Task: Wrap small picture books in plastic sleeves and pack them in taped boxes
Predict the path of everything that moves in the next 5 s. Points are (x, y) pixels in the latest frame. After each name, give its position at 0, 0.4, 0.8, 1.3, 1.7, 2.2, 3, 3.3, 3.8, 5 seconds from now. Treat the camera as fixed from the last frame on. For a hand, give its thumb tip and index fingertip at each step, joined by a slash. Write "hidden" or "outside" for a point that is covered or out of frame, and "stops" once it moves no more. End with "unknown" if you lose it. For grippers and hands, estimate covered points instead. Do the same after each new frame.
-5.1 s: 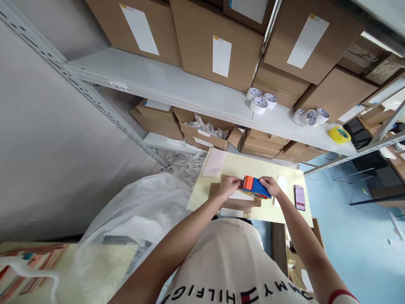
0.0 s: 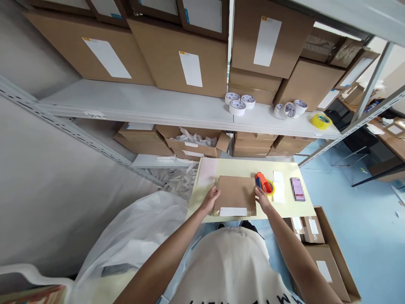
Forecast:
small cardboard box with white labels: (235, 196) (236, 196) (239, 198) (237, 199) (238, 195) (238, 192) (245, 192) (243, 193) (243, 195) (239, 192)
pink book in plastic sleeve: (207, 171) (207, 171) (207, 171) (207, 171) (207, 171) (207, 171) (207, 171) (207, 171) (209, 171) (241, 188)
left hand: (220, 189)/(218, 184) (218, 212)/(216, 202) (215, 191)/(213, 194) (217, 197)/(215, 201) (228, 208)/(218, 188) (229, 203)/(219, 184) (227, 208)/(219, 189) (203, 185)/(198, 181) (207, 179)/(202, 175) (233, 186)/(236, 182)
right hand: (256, 187)/(253, 184) (246, 219)/(254, 199) (254, 198)/(259, 188) (260, 200)/(259, 191) (251, 210)/(258, 190) (250, 189)/(252, 177) (229, 214)/(216, 193) (228, 211)/(215, 196) (228, 212)/(214, 197) (264, 200)/(266, 184)

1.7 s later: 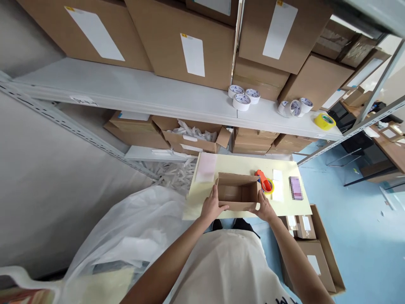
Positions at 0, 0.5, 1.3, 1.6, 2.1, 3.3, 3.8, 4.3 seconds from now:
pink book in plastic sleeve: (206, 166) (206, 166) (206, 166) (206, 166) (208, 167) (242, 187) (241, 188) (235, 190)
left hand: (227, 206)/(217, 185) (228, 200)/(219, 181) (227, 206)/(219, 187) (202, 181)/(197, 177) (205, 176)/(201, 171) (234, 184)/(237, 181) (234, 189)/(235, 181) (195, 193)/(201, 189)
right hand: (250, 208)/(258, 188) (250, 187)/(252, 175) (229, 213)/(215, 191) (227, 209)/(215, 193) (227, 210)/(214, 194) (263, 199)/(267, 183) (265, 200)/(266, 183) (266, 196)/(264, 182)

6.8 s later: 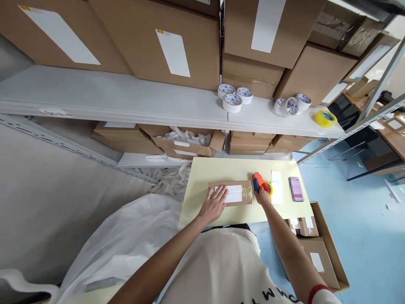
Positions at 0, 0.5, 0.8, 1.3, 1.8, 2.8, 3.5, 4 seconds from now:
blue and orange tape dispenser: (261, 185) (256, 177) (246, 185) (245, 187) (248, 188) (248, 190) (260, 186) (269, 187)
left hand: (224, 203)/(229, 190) (228, 207)/(230, 191) (229, 202)/(230, 189) (230, 185)/(231, 187) (203, 192)/(202, 196) (225, 213)/(223, 180) (230, 206)/(226, 178) (251, 201)/(248, 180)
right hand: (254, 191)/(256, 187) (264, 174)/(265, 182) (245, 179)/(255, 185) (245, 181)/(255, 186) (246, 183)/(260, 187) (245, 188)/(252, 189) (263, 186)/(269, 186) (267, 185)/(273, 186)

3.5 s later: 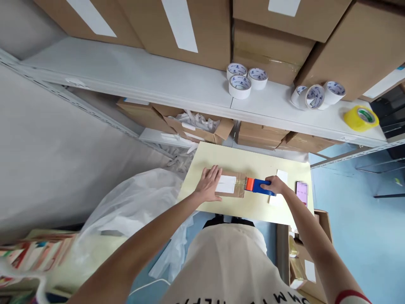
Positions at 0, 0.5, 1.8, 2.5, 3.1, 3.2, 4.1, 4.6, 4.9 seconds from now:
small cardboard box with white labels: (225, 183) (222, 184) (222, 182) (218, 183) (218, 182) (220, 182) (235, 185) (225, 185) (227, 186)
blue and orange tape dispenser: (259, 186) (269, 188) (260, 187) (260, 187) (260, 189) (261, 188) (247, 214) (231, 222) (231, 220)
left hand: (223, 198)/(225, 170) (245, 199)/(247, 177) (197, 182)/(199, 177) (208, 180)/(205, 170) (214, 179)/(213, 168) (223, 180)/(224, 171) (249, 191)/(246, 192) (234, 188)/(230, 186) (237, 187)/(236, 183)
right hand: (261, 186)/(268, 189) (266, 186)/(273, 189) (245, 201)/(250, 181) (234, 187)/(241, 176) (253, 196)/(258, 189) (251, 194)/(258, 190) (259, 212)/(248, 217) (239, 218)/(227, 225) (239, 217)/(228, 222)

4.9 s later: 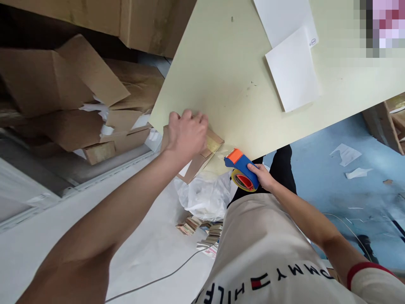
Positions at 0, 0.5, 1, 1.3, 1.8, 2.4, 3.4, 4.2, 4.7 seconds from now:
small cardboard box with white labels: (192, 153) (184, 152) (179, 154) (179, 155) (188, 156) (185, 143) (191, 142) stops
blue and orange tape dispenser: (243, 171) (242, 165) (222, 119) (219, 120) (256, 142) (243, 132) hidden (246, 136) (252, 180)
left hand: (214, 134)/(212, 125) (201, 156)/(202, 140) (176, 121)/(170, 102) (182, 123)/(178, 106) (182, 121)/(179, 109) (160, 130)/(147, 124) (184, 143)/(159, 132) (192, 134)/(156, 109) (185, 135)/(151, 109)
right hand: (247, 164)/(243, 173) (245, 154)/(240, 162) (202, 97)/(208, 108) (198, 103)/(205, 105) (263, 151)/(244, 122) (242, 144)/(233, 114) unknown

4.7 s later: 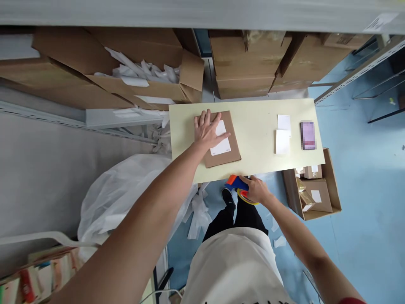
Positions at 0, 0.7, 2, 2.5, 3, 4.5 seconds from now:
blue and orange tape dispenser: (242, 188) (246, 206) outside outside stops
left hand: (228, 133)/(218, 112) (242, 232)/(234, 200) unknown
right hand: (245, 191)/(239, 175) (243, 216)/(242, 204) outside (257, 124)/(255, 112) (227, 182)/(230, 160) (245, 146)/(249, 135)

